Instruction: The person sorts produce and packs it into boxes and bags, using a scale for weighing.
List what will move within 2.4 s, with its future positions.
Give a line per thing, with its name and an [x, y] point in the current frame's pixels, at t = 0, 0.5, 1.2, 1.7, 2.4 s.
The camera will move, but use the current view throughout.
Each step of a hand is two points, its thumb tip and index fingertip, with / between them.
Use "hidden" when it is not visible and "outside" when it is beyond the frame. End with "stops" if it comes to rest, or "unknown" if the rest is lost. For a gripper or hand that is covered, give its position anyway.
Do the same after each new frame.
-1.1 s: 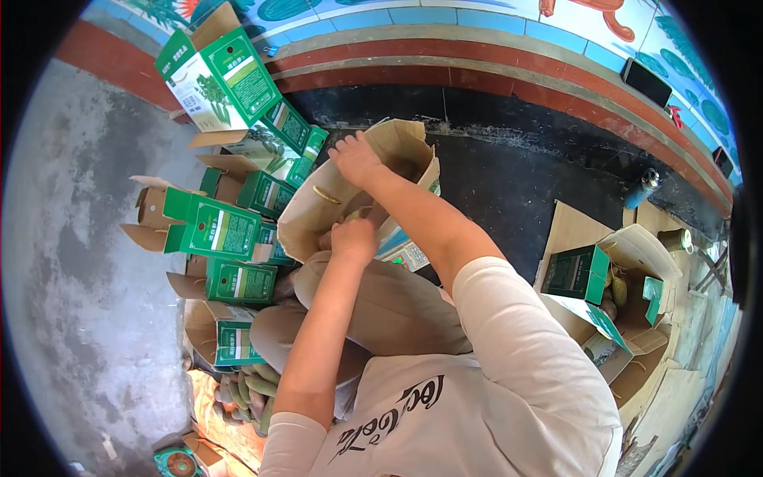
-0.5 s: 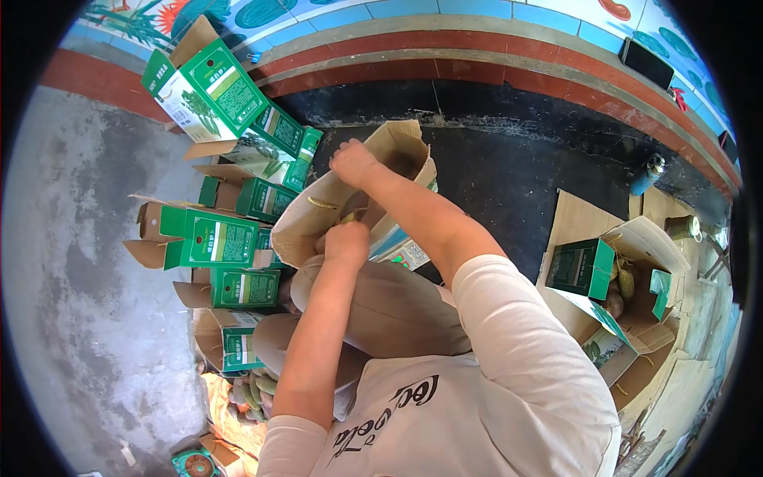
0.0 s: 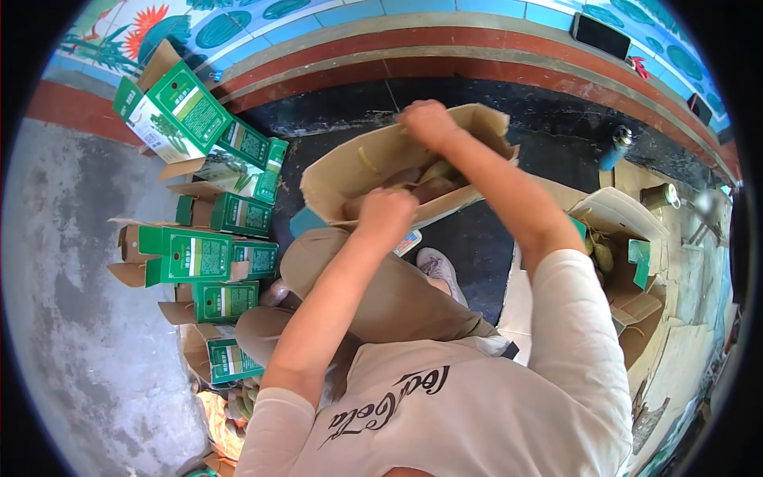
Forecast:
open green and white cardboard box with sweet potatoes: [408, 171] [550, 158] [543, 161] stops
left hand: [411, 216]/[407, 213] [474, 186]/[474, 167] [237, 262]/[224, 252] [232, 270]/[216, 266] [210, 330]/[188, 332]
right hand: [407, 132]/[408, 126] [539, 135]/[542, 138] [495, 151]/[501, 138] [311, 159]/[307, 151] [302, 193]/[303, 190]

